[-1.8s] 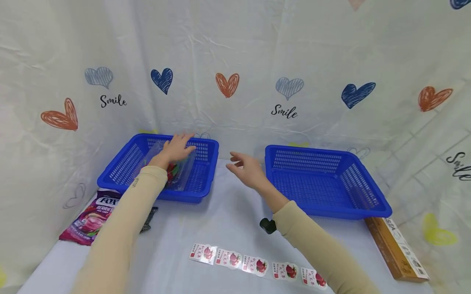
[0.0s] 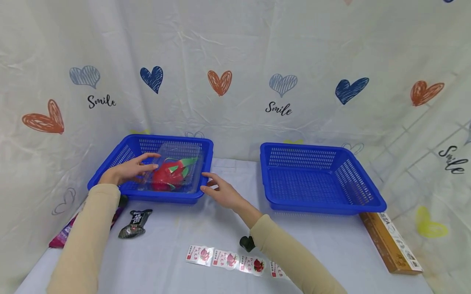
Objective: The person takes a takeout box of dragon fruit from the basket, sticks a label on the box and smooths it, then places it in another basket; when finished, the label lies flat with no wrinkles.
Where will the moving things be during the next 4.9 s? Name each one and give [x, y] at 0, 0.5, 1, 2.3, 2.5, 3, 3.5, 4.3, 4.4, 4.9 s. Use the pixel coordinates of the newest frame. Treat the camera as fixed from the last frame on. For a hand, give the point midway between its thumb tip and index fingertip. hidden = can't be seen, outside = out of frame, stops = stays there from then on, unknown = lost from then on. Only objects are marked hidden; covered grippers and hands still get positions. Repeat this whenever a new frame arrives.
clear plastic box of dragon fruit: [172, 169] [174, 169] [173, 168] [180, 157] [183, 155] [191, 151] [207, 152] [229, 168] [230, 170] [234, 182]
left hand: [164, 161] [167, 161] [166, 160] [172, 144] [175, 142] [180, 141] [194, 145] [216, 164] [218, 166] [223, 178]
right hand: [207, 181] [207, 181] [207, 181] [214, 162] [216, 158] [221, 152] [235, 154] [258, 172] [260, 173] [264, 184]

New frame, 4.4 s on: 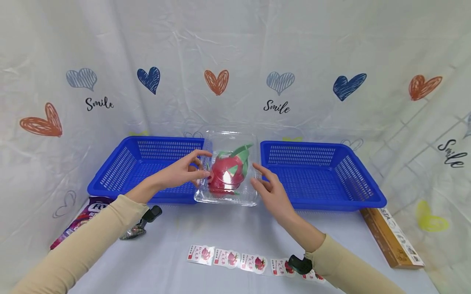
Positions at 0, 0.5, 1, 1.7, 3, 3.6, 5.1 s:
clear plastic box of dragon fruit: [228, 169] [232, 181] [231, 191] [232, 201] stops
left hand: [216, 165] [222, 177] [220, 188] [223, 203] [225, 200] stops
right hand: [258, 172] [263, 183] [262, 194] [262, 209] [263, 205] stops

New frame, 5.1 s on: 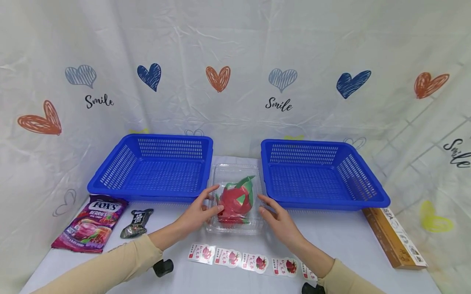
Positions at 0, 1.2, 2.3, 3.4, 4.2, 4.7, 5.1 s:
strip of dragon fruit labels: [255, 262] [255, 262] [255, 262] [282, 267] [248, 270] stops
left hand: [226, 197] [218, 207] [277, 275] [290, 273] [292, 273] [293, 271] [296, 270]
right hand: [264, 203] [274, 210] [331, 231] [316, 265] [311, 270] [314, 270] [315, 268]

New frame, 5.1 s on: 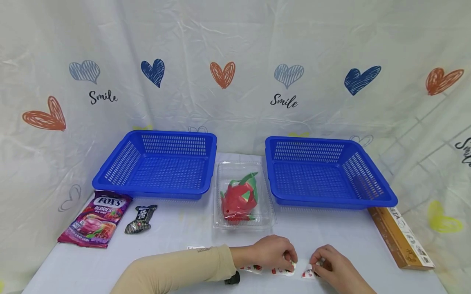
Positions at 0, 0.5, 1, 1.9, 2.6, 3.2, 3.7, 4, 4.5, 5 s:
strip of dragon fruit labels: [253, 268] [258, 271] [262, 273] [213, 250] [213, 251] [214, 251] [214, 251] [212, 250] [229, 252] [229, 251]
left hand: [300, 269] [304, 270] [311, 269] [308, 262] [309, 264] [309, 267] [310, 270] [311, 271] [312, 271] [310, 263]
right hand: [320, 267] [318, 264] [317, 266] [326, 264] [327, 265] [327, 263] [327, 262] [328, 264] [327, 260] [323, 262]

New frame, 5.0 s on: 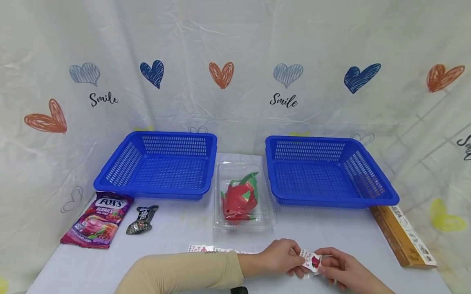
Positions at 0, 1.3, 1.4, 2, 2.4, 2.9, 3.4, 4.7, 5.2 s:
dragon fruit label sticker: [311, 261] [297, 238] [298, 238] [297, 231] [291, 230] [297, 224] [292, 206] [292, 201] [281, 194]
strip of dragon fruit labels: [230, 251] [250, 256] stops
left hand: [311, 263] [305, 244] [305, 243] [303, 238] [301, 237] [303, 230] [295, 213] [292, 199] [284, 194]
right hand: [324, 262] [314, 250] [313, 248] [308, 241] [303, 245] [311, 233] [307, 226] [307, 198] [291, 195]

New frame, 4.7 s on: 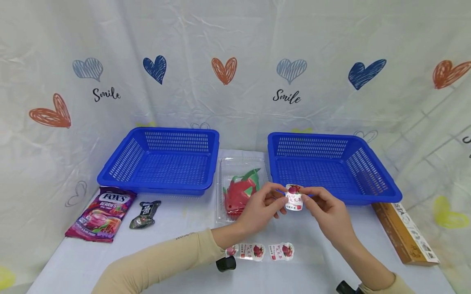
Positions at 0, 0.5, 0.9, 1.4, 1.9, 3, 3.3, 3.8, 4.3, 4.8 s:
dragon fruit label sticker: [294, 198] [283, 190] [277, 187] [273, 178] [263, 175] [248, 181] stops
left hand: [294, 196] [286, 191] [280, 187] [270, 173] [265, 173] [250, 179] stops
right hand: [309, 195] [294, 191] [289, 185] [285, 176] [274, 172] [258, 178] [258, 179] [258, 182] stops

